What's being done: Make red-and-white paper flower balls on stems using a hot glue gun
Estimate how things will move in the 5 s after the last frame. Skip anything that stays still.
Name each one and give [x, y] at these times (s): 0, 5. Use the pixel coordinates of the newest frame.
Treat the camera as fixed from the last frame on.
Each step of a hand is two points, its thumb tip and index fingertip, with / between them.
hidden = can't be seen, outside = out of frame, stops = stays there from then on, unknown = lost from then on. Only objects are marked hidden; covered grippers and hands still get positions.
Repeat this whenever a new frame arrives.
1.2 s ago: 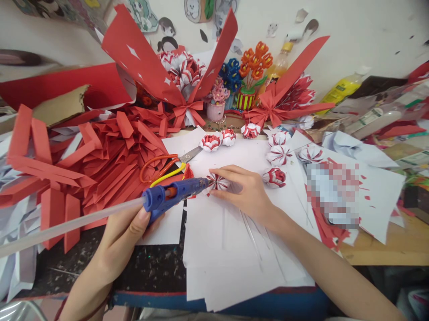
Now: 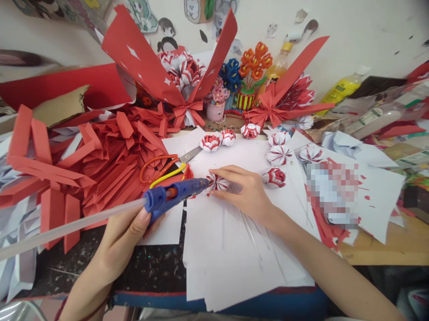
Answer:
blue hot glue gun: [168, 194] [156, 200]
red-and-white paper flower ball: [217, 183] [224, 177]
left hand: [149, 208]/[151, 230] [133, 225]/[143, 233]
right hand: [211, 192]/[208, 172] [215, 187]/[217, 165]

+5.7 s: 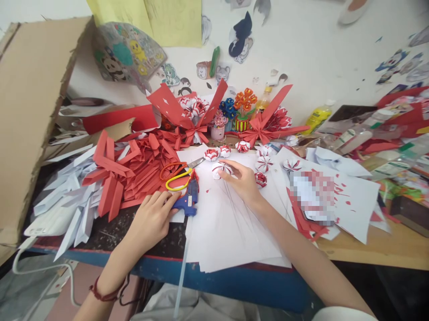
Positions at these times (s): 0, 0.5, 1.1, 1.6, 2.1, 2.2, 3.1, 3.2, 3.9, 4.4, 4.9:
red-and-white paper flower ball: [222, 170] [226, 164] [229, 163] [229, 164] [223, 168] [224, 167] [227, 168] stops
thin wire stem: hidden hidden hidden hidden hidden hidden [221, 141] [221, 141] hidden hidden [231, 144]
left hand: [175, 208]/[180, 194] [222, 205]/[221, 209] [240, 215]/[234, 218] [238, 197]/[231, 204] [218, 143]/[219, 144] [214, 143]/[216, 144] [213, 147]/[222, 153] [214, 147]/[221, 153] [216, 152]/[223, 158] [218, 153]/[223, 158] [223, 156]/[226, 157]
right hand: [219, 172]/[219, 160] [225, 165]/[226, 155] [227, 164]/[228, 154] [226, 164]/[228, 155] [216, 173]/[219, 158] [216, 173]/[219, 158] [217, 173]/[219, 159] [217, 173]/[219, 160] [218, 173]/[219, 163] stops

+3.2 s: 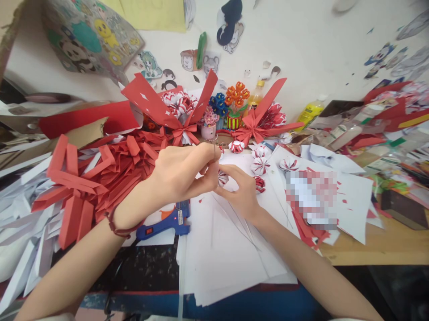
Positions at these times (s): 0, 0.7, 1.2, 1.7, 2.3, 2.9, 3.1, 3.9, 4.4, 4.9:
red-and-white paper flower ball: [222, 177] [223, 179] [223, 180] [224, 180] [215, 178] [214, 183] stops
thin wire stem: [215, 150] hidden hidden [228, 153] [220, 160] [215, 164] [214, 165] [219, 162] stops
left hand: [205, 158]/[215, 166] [209, 163]/[219, 172] [211, 163]/[218, 170] [218, 167]/[222, 171] [208, 184]/[210, 176] [208, 184]/[206, 181] [208, 180]/[207, 178] stops
right hand: [211, 183]/[213, 167] [212, 183]/[213, 171] [212, 183]/[213, 172] [213, 183]/[212, 172] [208, 187]/[209, 171] [206, 192]/[207, 178] [208, 189]/[209, 176] [218, 181]/[218, 172] [221, 181]/[219, 177] [221, 182]/[220, 180]

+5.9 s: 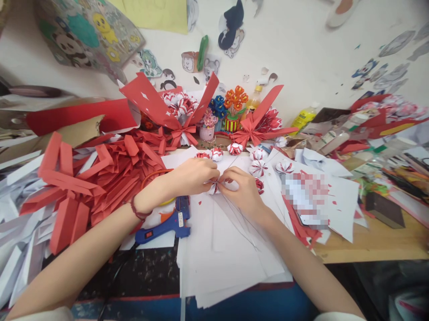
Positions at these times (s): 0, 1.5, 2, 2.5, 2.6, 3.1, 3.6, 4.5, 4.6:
red-and-white paper flower ball: [214, 186] [215, 187] [215, 186] [215, 186] [215, 186] [214, 186] [214, 186] [218, 178] [220, 172]
left hand: [209, 180]/[210, 183] [209, 180]/[211, 184] [210, 180]/[209, 183] [209, 180]/[210, 184] [210, 180]/[210, 184] [209, 180]/[212, 183] [211, 179]/[211, 183] [213, 174]/[214, 175] [215, 168]/[213, 170]
right hand: [221, 184]/[220, 185] [221, 184]/[219, 186] [221, 185]/[219, 184] [222, 185]/[219, 184] [221, 185]/[219, 184] [220, 187]/[219, 184] [216, 189]/[218, 184] [219, 183]/[218, 179] [219, 178]/[217, 173]

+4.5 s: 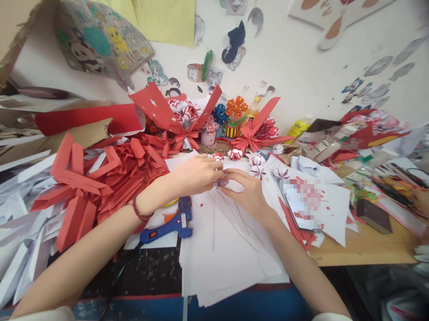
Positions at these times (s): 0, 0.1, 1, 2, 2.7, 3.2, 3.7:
red-and-white paper flower ball: [221, 181] [223, 175] [200, 124] [202, 128] stops
left hand: [216, 177]/[216, 178] [218, 172]/[216, 173] [191, 115]/[192, 123] [194, 120]/[195, 125] stops
right hand: [221, 186]/[220, 181] [222, 181]/[220, 177] [202, 128]/[197, 123] [205, 131]/[200, 124] stops

